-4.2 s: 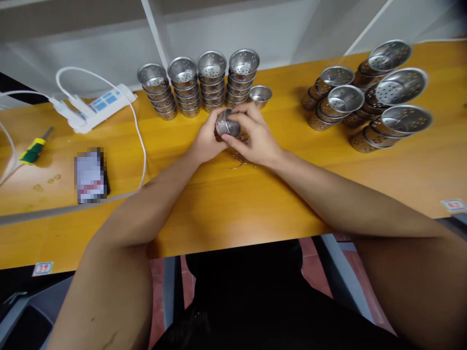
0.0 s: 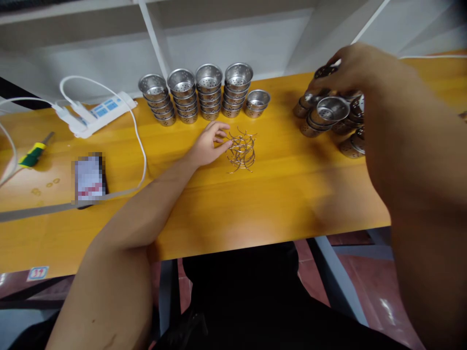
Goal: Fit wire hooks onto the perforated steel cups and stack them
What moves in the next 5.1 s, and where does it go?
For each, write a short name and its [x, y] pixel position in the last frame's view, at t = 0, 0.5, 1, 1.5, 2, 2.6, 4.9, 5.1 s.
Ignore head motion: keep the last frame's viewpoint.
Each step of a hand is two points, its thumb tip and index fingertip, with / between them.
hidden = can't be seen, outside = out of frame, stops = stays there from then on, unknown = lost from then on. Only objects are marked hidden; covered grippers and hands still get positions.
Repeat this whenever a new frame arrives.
perforated steel cup: [323, 77] [229, 134] [223, 127] [224, 128] [222, 126] [225, 129] [261, 94] [261, 94]
curved wire hook: hidden hidden hidden [223, 131] [237, 121] hidden hidden hidden
left hand: [229, 143]/[229, 130] [237, 151]/[229, 116] [232, 141]/[224, 114] [232, 141]/[227, 117] [233, 139]/[223, 115] [235, 145]/[226, 121] [227, 142]/[228, 130] [228, 144]/[228, 129]
right hand: [284, 82]/[300, 78] [228, 155]/[223, 146] [222, 149]/[217, 135] [214, 135]/[229, 140] [230, 111]/[234, 131] [224, 146]/[225, 125] unknown

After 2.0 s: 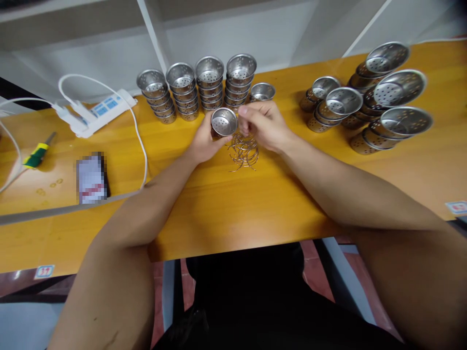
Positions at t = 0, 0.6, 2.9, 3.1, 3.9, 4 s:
perforated steel cup: [223, 122] [227, 126] [265, 87] stops
perforated steel cup: [342, 103] [342, 103] hidden hidden [226, 127] [226, 130]
left hand: [235, 136]/[224, 111] [238, 142]/[228, 117] [230, 139]/[230, 126] [230, 141]/[230, 125] [237, 142]/[231, 114] [236, 145]/[231, 122]
right hand: [231, 107]/[236, 127] [226, 143]/[227, 121] unknown

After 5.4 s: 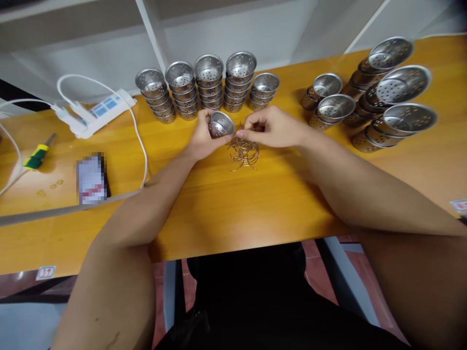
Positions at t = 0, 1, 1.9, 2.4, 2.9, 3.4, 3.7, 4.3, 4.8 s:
perforated steel cup: [220, 125] [274, 67] [269, 77] stops
perforated steel cup: [335, 109] [335, 109] [335, 109] [329, 110] [332, 95] [225, 130] [221, 126] [223, 124] [217, 121]
curved wire hook: hidden hidden hidden hidden hidden hidden [217, 124] [219, 123] [246, 112]
left hand: [234, 138]/[220, 111] [234, 143]/[231, 126] [232, 143]/[231, 127] [234, 143]/[231, 127] [233, 143]/[231, 127] [234, 149]/[230, 112] [229, 139]/[222, 109] [232, 139]/[227, 109] [231, 134]/[216, 106]
right hand: [231, 141]/[249, 139] [268, 74]/[274, 67] [264, 73]/[279, 48] [311, 128]/[322, 121] [328, 106]/[325, 102] [222, 140]/[221, 140] [217, 141]/[218, 140] [215, 133]/[233, 135] [234, 101]/[248, 120]

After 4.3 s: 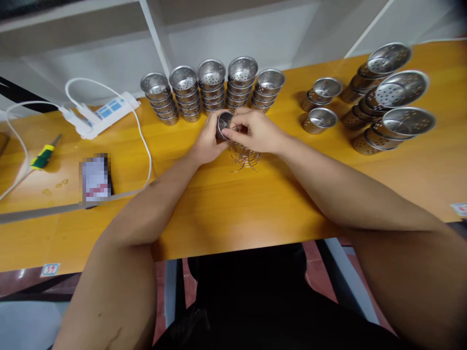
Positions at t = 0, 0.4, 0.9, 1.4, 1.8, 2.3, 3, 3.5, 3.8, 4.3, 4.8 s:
perforated steel cup: [225, 126] [219, 123] [225, 124] [252, 93] [274, 69] [273, 73] stops
perforated steel cup: [326, 89] [326, 89] [326, 89] [326, 89] [326, 89] [326, 89] [316, 89] [318, 27] [227, 122] [226, 132] [228, 132]
curved wire hook: [221, 125] [247, 115] hidden hidden hidden hidden hidden hidden hidden hidden hidden
left hand: [234, 141]/[229, 112] [232, 136]/[218, 109] [238, 135]/[227, 113] [237, 146]/[232, 122] [233, 145]/[232, 127] [233, 144]/[232, 127] [233, 143]/[232, 127] [234, 144]/[233, 127] [233, 145]/[233, 121] [238, 151]/[234, 122] [241, 152]/[235, 120]
right hand: [217, 135]/[234, 137] [236, 104]/[249, 123] [228, 143]/[228, 119] unknown

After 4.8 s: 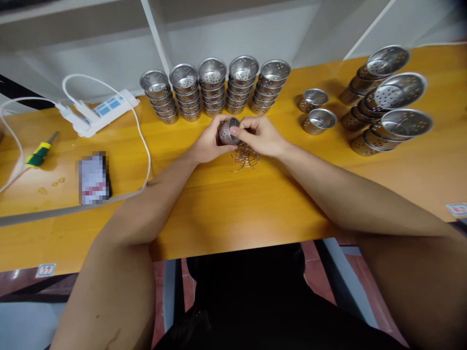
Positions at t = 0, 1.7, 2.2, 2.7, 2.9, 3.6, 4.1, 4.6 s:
perforated steel cup: [228, 131] [287, 48] [277, 64] stops
perforated steel cup: [320, 121] [320, 121] [320, 121] [320, 121] [313, 119] [223, 130] stops
left hand: [241, 151]/[235, 120] [236, 145]/[232, 125] [234, 145]/[232, 126] [234, 145]/[232, 126] [233, 145]/[232, 126] [236, 147]/[229, 115] [232, 151]/[233, 127] [227, 149]/[230, 126]
right hand: [226, 131]/[242, 140] [276, 58]/[284, 54] [263, 77]/[275, 64] [299, 108]/[310, 105] [307, 131]/[314, 131] [232, 144]/[228, 143] [227, 143]/[239, 143] [220, 138]/[237, 136]

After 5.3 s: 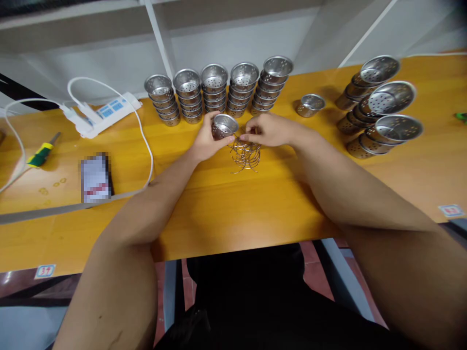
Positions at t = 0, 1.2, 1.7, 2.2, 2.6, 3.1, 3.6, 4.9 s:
perforated steel cup: [224, 126] [246, 65] stops
perforated steel cup: [310, 105] [310, 105] [310, 105] [306, 106] [289, 109] [233, 137] [233, 137] [232, 131]
curved wire hook: hidden hidden hidden hidden hidden hidden [234, 141] [249, 140]
left hand: [235, 140]/[226, 111] [234, 145]/[233, 129] [234, 144]/[232, 130] [233, 144]/[233, 130] [234, 145]/[233, 130] [242, 157]/[240, 129] [241, 155]/[239, 128] [241, 146]/[234, 124]
right hand: [236, 141]/[250, 139] [244, 80]/[246, 60] [250, 58]/[260, 22] [297, 116]/[296, 112] [285, 121]/[285, 120] [238, 157]/[237, 151] [233, 154]/[234, 151] [245, 145]/[253, 141]

